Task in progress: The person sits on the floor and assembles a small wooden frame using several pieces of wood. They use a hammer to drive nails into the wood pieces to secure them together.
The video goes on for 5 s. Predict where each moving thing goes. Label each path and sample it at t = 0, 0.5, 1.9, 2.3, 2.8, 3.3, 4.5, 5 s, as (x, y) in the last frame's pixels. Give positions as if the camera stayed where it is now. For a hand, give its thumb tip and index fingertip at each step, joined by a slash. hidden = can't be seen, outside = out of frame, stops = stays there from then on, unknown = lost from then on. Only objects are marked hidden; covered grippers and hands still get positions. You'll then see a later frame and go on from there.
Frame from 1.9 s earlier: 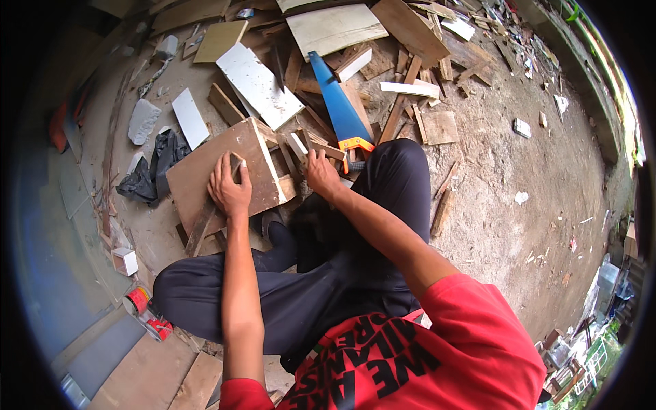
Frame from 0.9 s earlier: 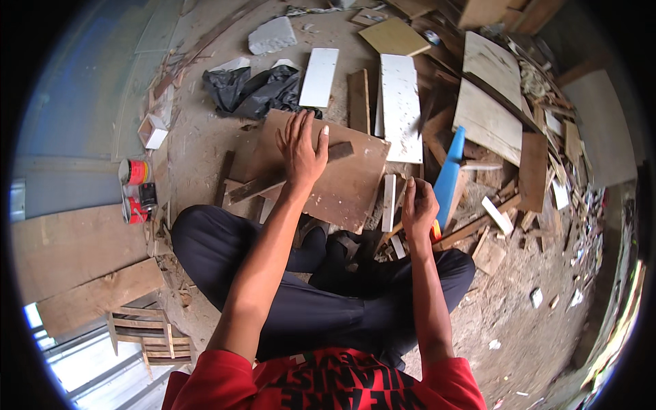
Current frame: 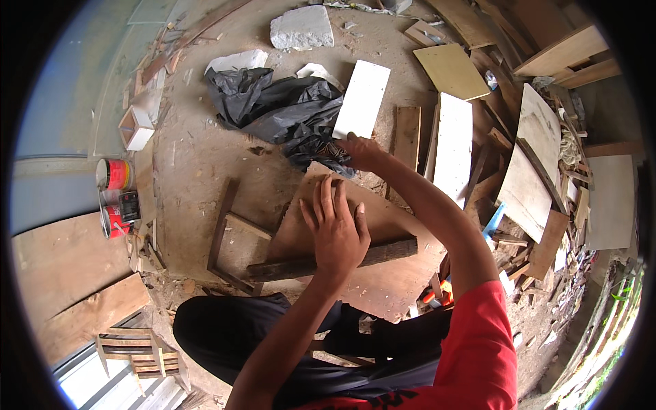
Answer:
right hand: (343, 161)/(343, 143) (356, 148)/(353, 145) (353, 158)/(340, 151) (348, 157)/(337, 146) (348, 155)/(346, 148) (344, 149)/(345, 145) (350, 156)/(341, 144) (342, 153)/(340, 147)

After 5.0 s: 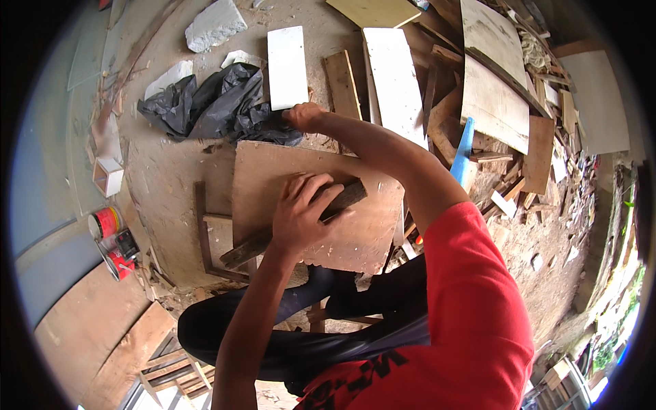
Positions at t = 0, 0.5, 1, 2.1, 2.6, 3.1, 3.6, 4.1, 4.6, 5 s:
dark wooden strip: (293, 224) (289, 222) (283, 216) (284, 231) (284, 225) stops
left hand: (347, 211)/(335, 181) (344, 201)/(337, 185) (341, 192)/(337, 172) (342, 195)/(331, 174) (262, 157)/(248, 162) stops
right hand: (288, 122)/(285, 117) (297, 104)/(302, 106) (375, 166)/(371, 160) (383, 149)/(386, 139) (293, 101)/(296, 97) (251, 98)/(253, 93) (249, 94)/(236, 88) (288, 121)/(285, 118) (284, 113)/(278, 107) (258, 98)/(255, 92)

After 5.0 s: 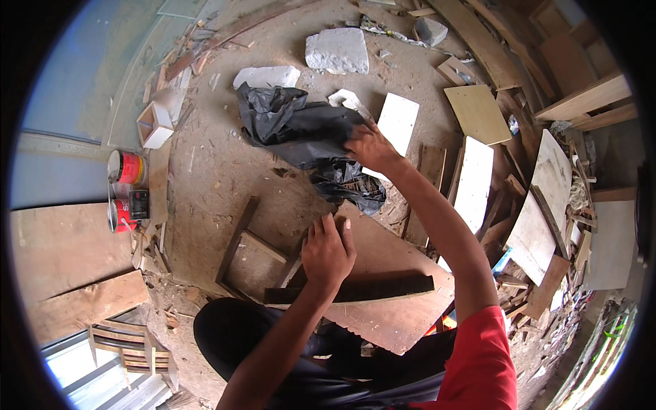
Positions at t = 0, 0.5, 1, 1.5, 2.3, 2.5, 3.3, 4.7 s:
right hand: (354, 153)/(353, 145) (353, 159)/(348, 144) (364, 186)/(360, 174) (342, 170)/(332, 143) (347, 166)/(329, 145) (343, 160)/(333, 144) (333, 166)/(321, 159) (349, 130)/(343, 128)

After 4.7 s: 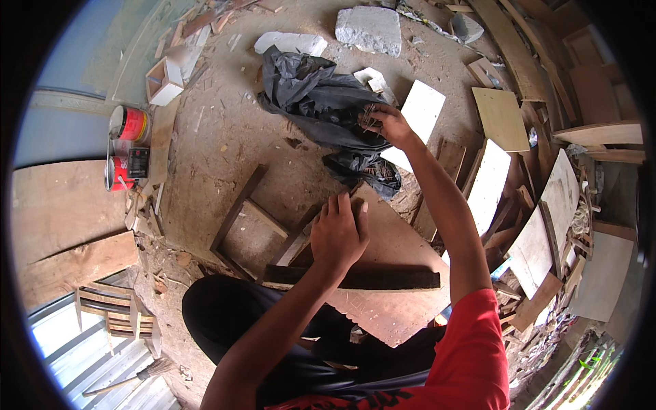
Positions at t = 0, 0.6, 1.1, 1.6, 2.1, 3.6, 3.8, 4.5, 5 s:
dark wooden strip: (353, 278) (353, 278) (353, 278) (353, 278) (353, 278) (359, 301) (358, 311) (361, 304) (358, 301)
left hand: (363, 207)/(346, 197) (363, 206)/(347, 196) (363, 206)/(346, 196) (363, 206)/(347, 196) (363, 206)/(347, 197) (420, 270)/(425, 250) (415, 282)/(423, 267) (418, 290)/(424, 276) (419, 294)/(426, 284)
right hand: (373, 110)/(366, 107) (371, 109)/(365, 107) (380, 102)/(364, 107) (370, 117)/(364, 113) (368, 112)/(367, 111) (422, 320)/(432, 310) (419, 329)/(419, 320) (437, 293)/(445, 285) (435, 294)/(443, 289)

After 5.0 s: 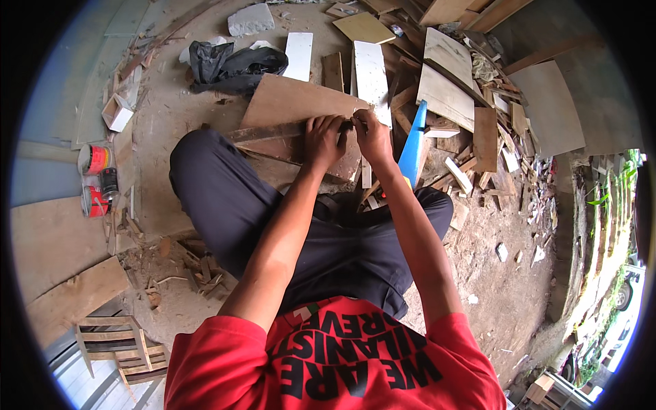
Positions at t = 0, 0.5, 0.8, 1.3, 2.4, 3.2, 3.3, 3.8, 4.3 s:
dark wooden strip: (289, 130) (288, 130) (291, 130) (306, 129) (312, 128) (291, 130) (287, 131) stops
claw hammer with wooden handle: hidden hidden hidden hidden hidden (370, 183) (369, 180) (384, 180) (428, 148)
joined wooden frame piece: hidden hidden hidden (386, 175) (386, 175) (375, 166) (372, 163) (377, 159) (395, 176)
right hand: (355, 121)/(359, 115) (356, 122)/(357, 116) (355, 121)/(352, 115) (355, 130)/(357, 120) (368, 195)/(368, 200) (362, 178)/(363, 188) (363, 175)/(364, 185) (376, 167)/(374, 175) (411, 141)/(411, 148)

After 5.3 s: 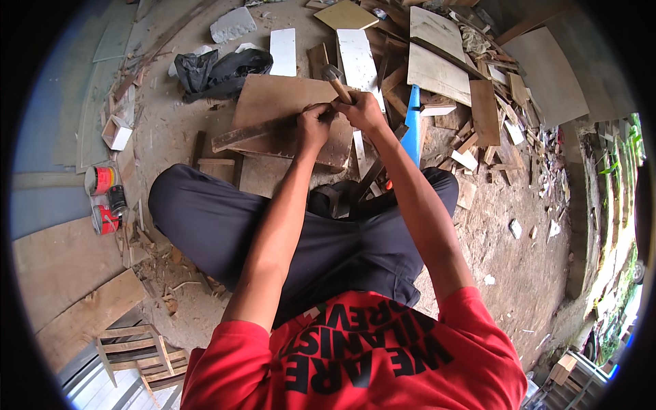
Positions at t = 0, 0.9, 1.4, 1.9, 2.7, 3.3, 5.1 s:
claw hammer with wooden handle: (342, 91) (358, 100) (357, 106) (356, 107) (353, 102) (357, 106) (355, 116)
right hand: (335, 104)/(341, 103) (358, 116)/(369, 118) (357, 120)/(367, 124) (356, 119)/(366, 124) (353, 118)/(364, 121) (355, 124)/(365, 123) (352, 131)/(364, 131)

